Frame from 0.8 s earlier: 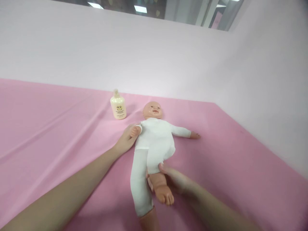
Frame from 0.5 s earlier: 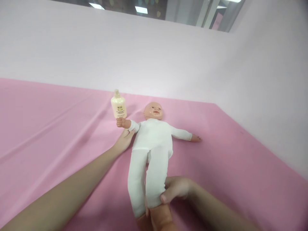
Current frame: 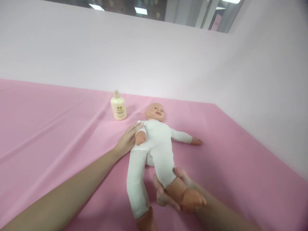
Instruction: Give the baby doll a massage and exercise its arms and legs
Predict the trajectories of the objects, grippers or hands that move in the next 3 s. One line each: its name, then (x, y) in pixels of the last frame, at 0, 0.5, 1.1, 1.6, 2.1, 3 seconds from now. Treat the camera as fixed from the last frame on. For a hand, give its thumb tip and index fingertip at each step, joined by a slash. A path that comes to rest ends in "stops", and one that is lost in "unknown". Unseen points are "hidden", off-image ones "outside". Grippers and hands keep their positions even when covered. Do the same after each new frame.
right hand: (175, 165)/(160, 191) (173, 156)/(156, 176) (173, 168)/(155, 190) (171, 157)/(154, 178) (170, 160)/(152, 185) (170, 162)/(151, 188)

